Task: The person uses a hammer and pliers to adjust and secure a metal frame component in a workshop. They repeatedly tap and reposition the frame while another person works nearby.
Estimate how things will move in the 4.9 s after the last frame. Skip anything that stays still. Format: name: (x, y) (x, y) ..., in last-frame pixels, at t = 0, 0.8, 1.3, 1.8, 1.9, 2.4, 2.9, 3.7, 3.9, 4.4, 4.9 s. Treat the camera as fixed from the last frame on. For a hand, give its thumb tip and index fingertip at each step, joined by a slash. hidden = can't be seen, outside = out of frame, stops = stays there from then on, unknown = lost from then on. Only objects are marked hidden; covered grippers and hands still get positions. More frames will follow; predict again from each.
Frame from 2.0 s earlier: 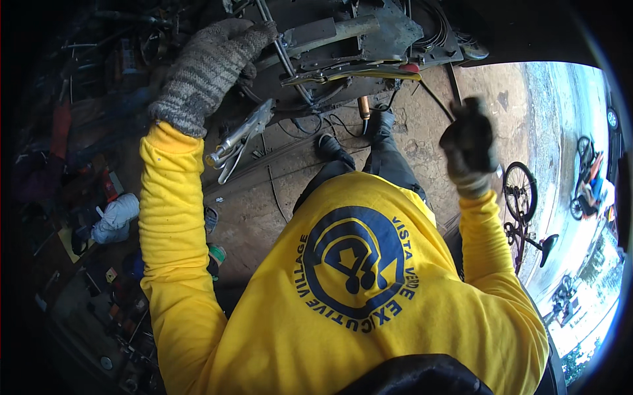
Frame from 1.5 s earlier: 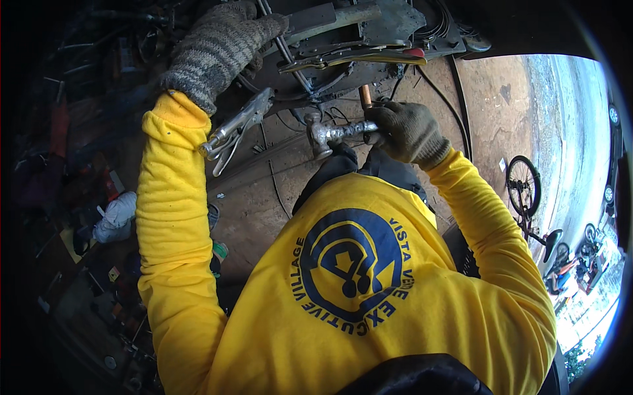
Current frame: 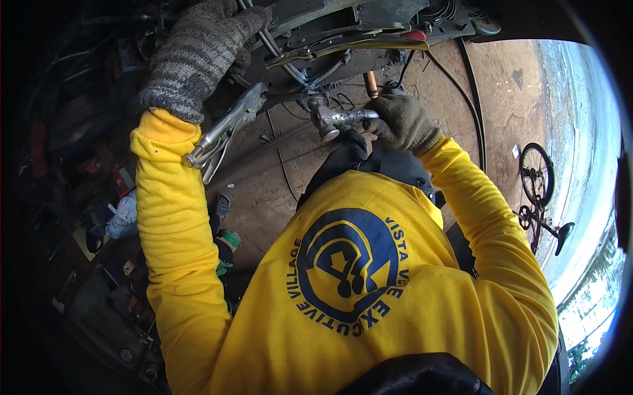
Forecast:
metal ball-peen hammer: (341, 118) (351, 113) (325, 104) (322, 113) (348, 125) (302, 122) (298, 118) (340, 130) (321, 122) (315, 115) (314, 105)
left hand: (265, 13)/(249, 21) (258, 2)/outside (280, 30)/(277, 4) (280, 32)/(278, 6) (282, 30)/(280, 4) (278, 36)/(273, 12) (285, 35)/(279, 11) (279, 34)/(275, 12) (283, 35)/(277, 13) (285, 38)/(278, 21) (274, 34)/(273, 13)
right hand: (363, 129)/(369, 112) (353, 146)/(346, 134) (314, 135)/(292, 132) (311, 143)/(287, 136) (322, 151)/(297, 135) (299, 148)/(312, 132) (326, 143)/(337, 118) (310, 155)/(312, 137) (296, 148)/(291, 128) (296, 145)/(288, 120) (290, 130)/(281, 117)

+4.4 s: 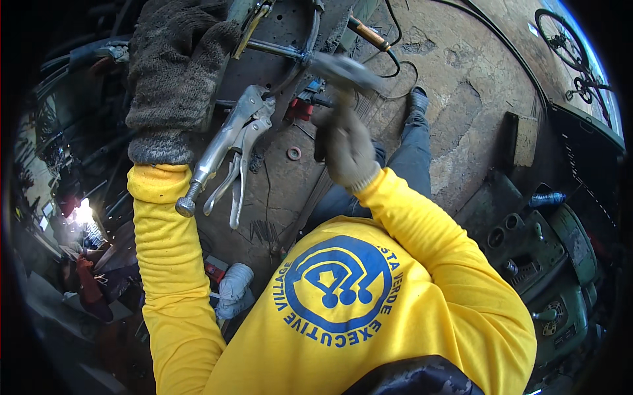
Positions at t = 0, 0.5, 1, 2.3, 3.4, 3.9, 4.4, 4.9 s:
metal ball-peen hammer: (342, 89) (334, 82) (346, 86) (333, 95) (358, 94) (402, 104) (403, 102) (381, 93)
left hand: (233, 23)/(218, 21) (227, 35)/(209, 21) (231, 37)/(216, 21) (240, 24)/(212, 24) (236, 30)/(213, 19) (241, 33)/(220, 13) (271, 36)/(229, 3) (272, 35)/(221, 4)
right hand: (344, 132)/(319, 115) (327, 122)/(311, 118) (337, 128)/(321, 125) (328, 131)/(324, 106) (346, 123)/(343, 111) (383, 136)/(378, 124) (380, 133)/(378, 120) (358, 128)/(359, 108)

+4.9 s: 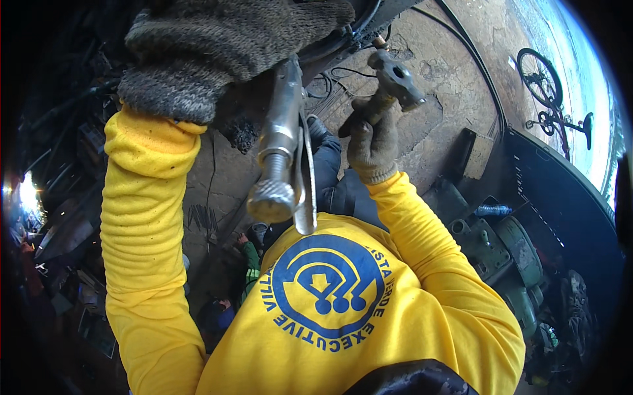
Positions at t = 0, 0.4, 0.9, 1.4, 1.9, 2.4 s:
metal ball-peen hammer: (387, 94) (365, 70) (368, 69) (379, 70) (396, 90) (408, 111)
left hand: (332, 1)/outside (327, 0)/outside (337, 4)/outside outside (309, 4)/outside (309, 7)/outside
right hand: (357, 122)/(357, 102) (336, 103)/(334, 91) (347, 102)/(342, 82) (353, 99)/(338, 88) (369, 112)/(348, 92) (371, 126)/(346, 99)

